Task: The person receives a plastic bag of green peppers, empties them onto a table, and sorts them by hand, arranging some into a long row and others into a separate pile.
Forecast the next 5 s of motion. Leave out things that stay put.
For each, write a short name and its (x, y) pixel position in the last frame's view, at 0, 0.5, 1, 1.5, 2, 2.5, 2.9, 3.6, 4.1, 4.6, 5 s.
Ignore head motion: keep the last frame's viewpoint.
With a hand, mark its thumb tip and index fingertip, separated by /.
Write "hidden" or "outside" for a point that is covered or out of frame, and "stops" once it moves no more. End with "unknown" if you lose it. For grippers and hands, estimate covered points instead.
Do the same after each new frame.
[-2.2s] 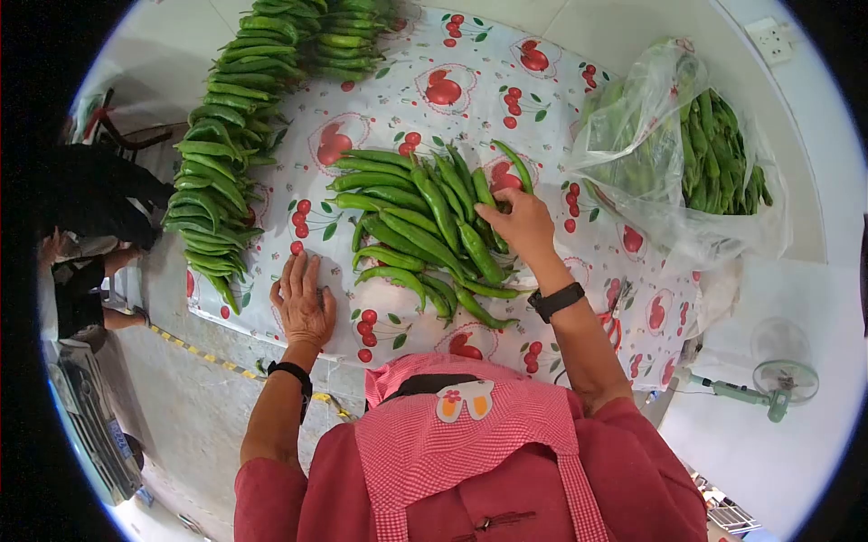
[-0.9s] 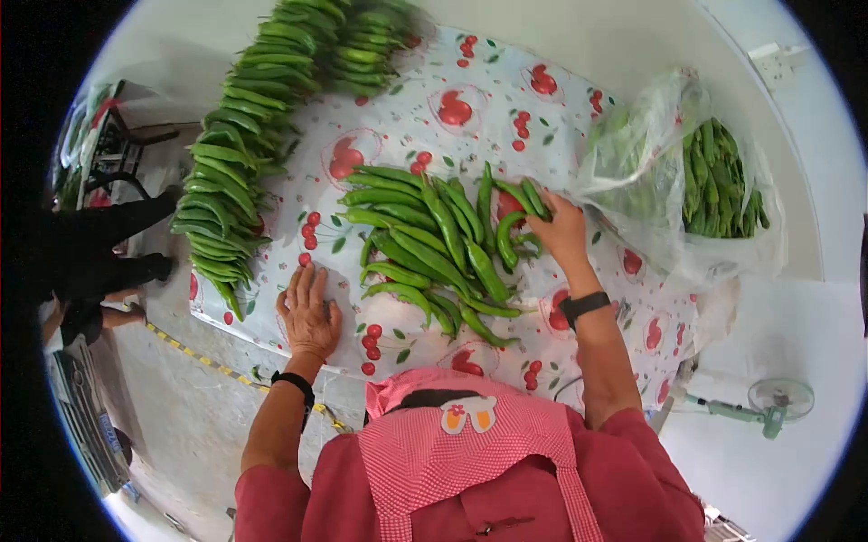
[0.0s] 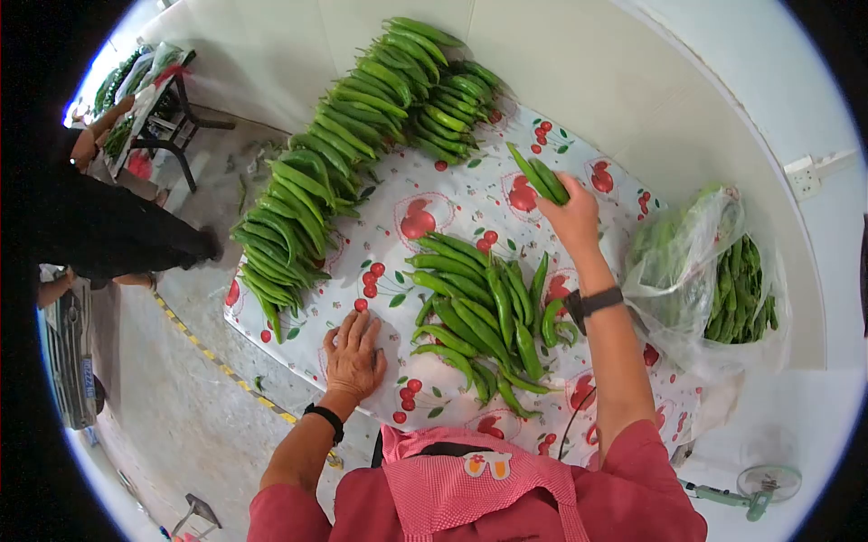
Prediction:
pair of green peppers: (538, 176) (461, 106) (459, 108) (451, 110) stops
curled green pepper: (549, 322) (549, 322) (549, 322) (549, 322) (549, 322) (549, 322) (551, 315) (459, 207) (422, 171) stops
right hand: (541, 198)/(550, 175) (465, 119)/(470, 98) (475, 119)/(479, 105) (479, 118)/(481, 108) (494, 112)/(500, 100) (568, 245)/(566, 232) (547, 335)/(559, 319) (482, 215)/(477, 194) (438, 173)/(445, 160) (463, 170)/(469, 157) (546, 256)/(545, 246)

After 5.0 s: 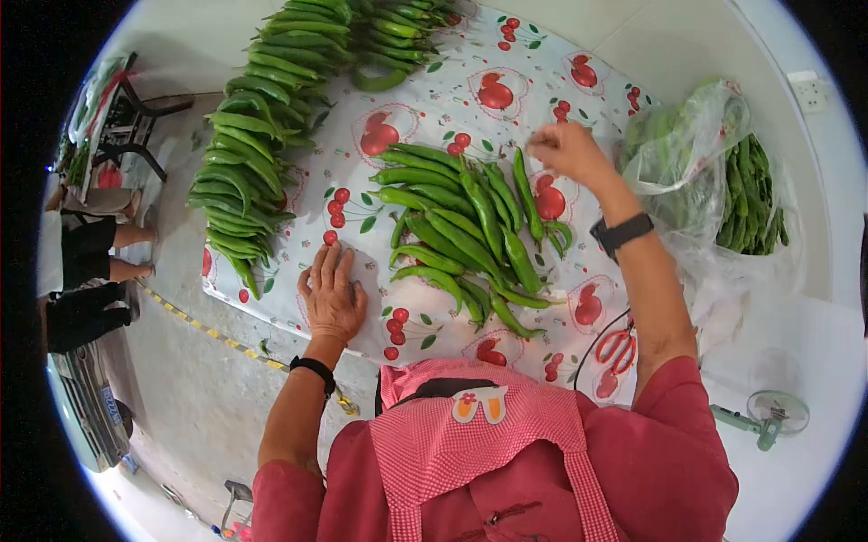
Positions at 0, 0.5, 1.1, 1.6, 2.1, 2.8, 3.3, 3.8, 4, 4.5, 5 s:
straight green pepper: (525, 190) (519, 132) (383, 65) (379, 59) (382, 58) stops
small curved green pepper: (562, 230) (562, 230) (562, 230) (562, 230) (562, 230) (562, 230) (519, 169) (557, 238) (552, 244) (457, 93) (380, 61)
tiny green pepper: (555, 244) (555, 244) (555, 244) (555, 244) (555, 244) (555, 244) (555, 244) (555, 244) (545, 244) (457, 100) (370, 69)
right hand: (527, 153)/(525, 143) (529, 172)/(536, 154) (403, 76)/(404, 59) (396, 67)/(389, 50) (401, 62)/(389, 44) (557, 147)/(555, 132) (537, 170)/(525, 153) (567, 257)/(560, 233) (563, 257)/(556, 237) (461, 112)/(474, 103) (394, 77)/(399, 59)

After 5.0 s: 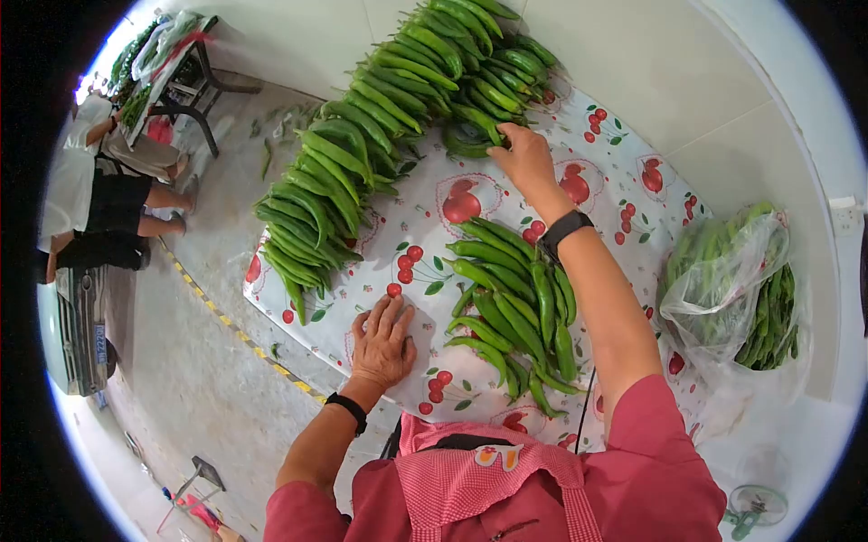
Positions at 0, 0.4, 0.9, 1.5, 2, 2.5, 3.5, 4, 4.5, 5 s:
small curved green pepper: (488, 137) (481, 148) (472, 162) (485, 165) (489, 136) (473, 133) hidden hidden hidden hidden
tiny green pepper: (468, 133) (438, 170) (438, 170) (438, 170) (438, 170) (438, 170) hidden hidden hidden hidden
long green pepper: (544, 301) (544, 301) (544, 301) (544, 301) (544, 301) (544, 301) (544, 301) (544, 301) (560, 325) (557, 333)
pair of slim green peppers: hidden hidden hidden hidden hidden hidden (564, 290) (564, 290) (579, 313) (581, 315)
right hand: (490, 150)/(498, 132) (479, 142)/(480, 122) (487, 160)/(482, 147) (490, 174)/(494, 163) (485, 150)/(489, 129) (485, 139)/(478, 130) (566, 173)/(566, 159) (561, 299)/(578, 273) (562, 325)/(593, 297) (571, 305)/(565, 289)

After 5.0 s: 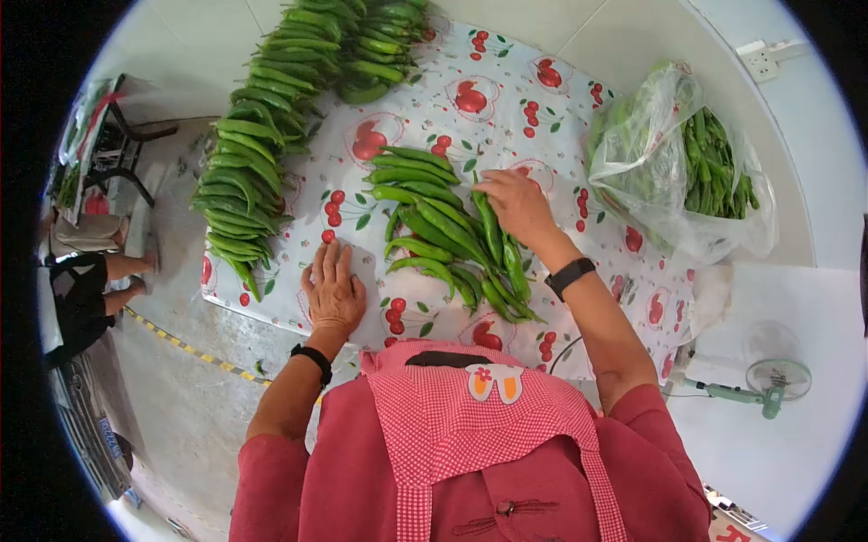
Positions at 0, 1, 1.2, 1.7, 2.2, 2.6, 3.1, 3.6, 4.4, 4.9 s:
long green pepper: (490, 226) (484, 77) (451, 20) (407, 0) stops
pair of slim green peppers: (508, 205) (514, 211) (514, 211) (514, 211) (514, 211) (514, 211) (514, 211) (528, 226) (531, 195) (520, 187)
right hand: (494, 197)/(483, 183) (511, 105)/(522, 93) (482, 41)/(497, 35) (428, 8)/(439, 0) (425, 6)/outside (442, 24)/(449, 16) (504, 141)/(502, 132) (547, 221)/(530, 200) (550, 204)/(552, 195) (527, 203)/(534, 194)

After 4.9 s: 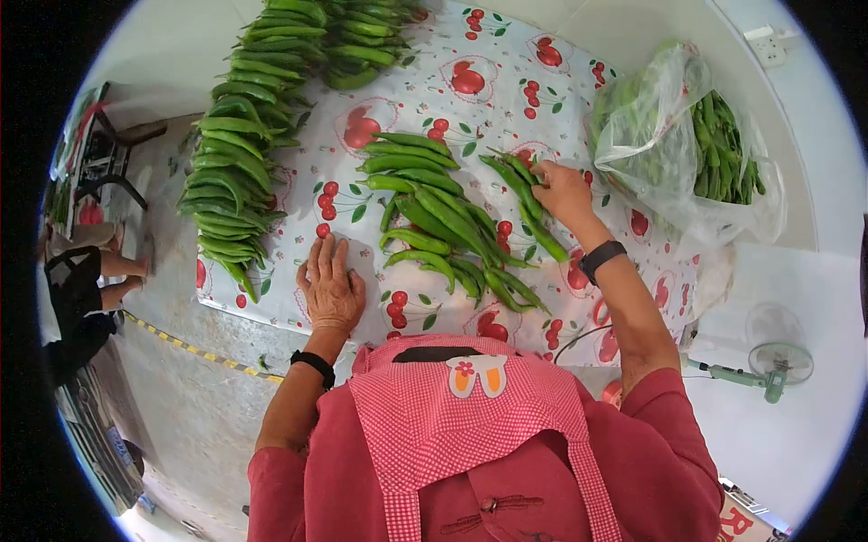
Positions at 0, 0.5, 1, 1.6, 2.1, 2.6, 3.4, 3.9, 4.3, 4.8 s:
pair of slim green peppers: (522, 171) (550, 177) (547, 195) (552, 189) (543, 189) (541, 187) (527, 168) (498, 121) (397, 39) (361, 36)
right hand: (530, 187)/(537, 178) (550, 162)/(558, 176) (561, 188)/(552, 168) (565, 200)/(571, 185) (555, 206)/(555, 188) (541, 214)/(550, 190) (533, 187)/(543, 166) (506, 143)/(512, 122) (406, 56)/(414, 33) (372, 49)/(369, 30)

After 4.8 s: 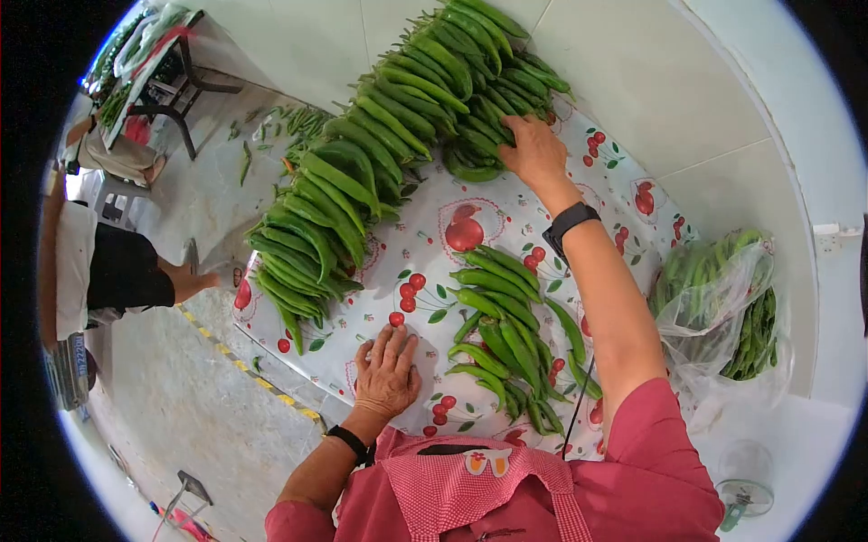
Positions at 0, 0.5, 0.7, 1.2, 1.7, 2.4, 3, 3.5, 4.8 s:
thick light green pepper: (585, 377) (585, 377) (585, 377) (585, 377) (585, 377) (553, 248) (485, 165) (473, 166) (472, 193)
right hand: (504, 149)/(508, 125) (507, 144)/(500, 122) (526, 138)/(524, 119) (613, 259)/(613, 243) (595, 384)/(599, 368) (563, 277)/(570, 253) (497, 183)/(504, 164) (485, 181)/(489, 163) (582, 345)/(591, 329)

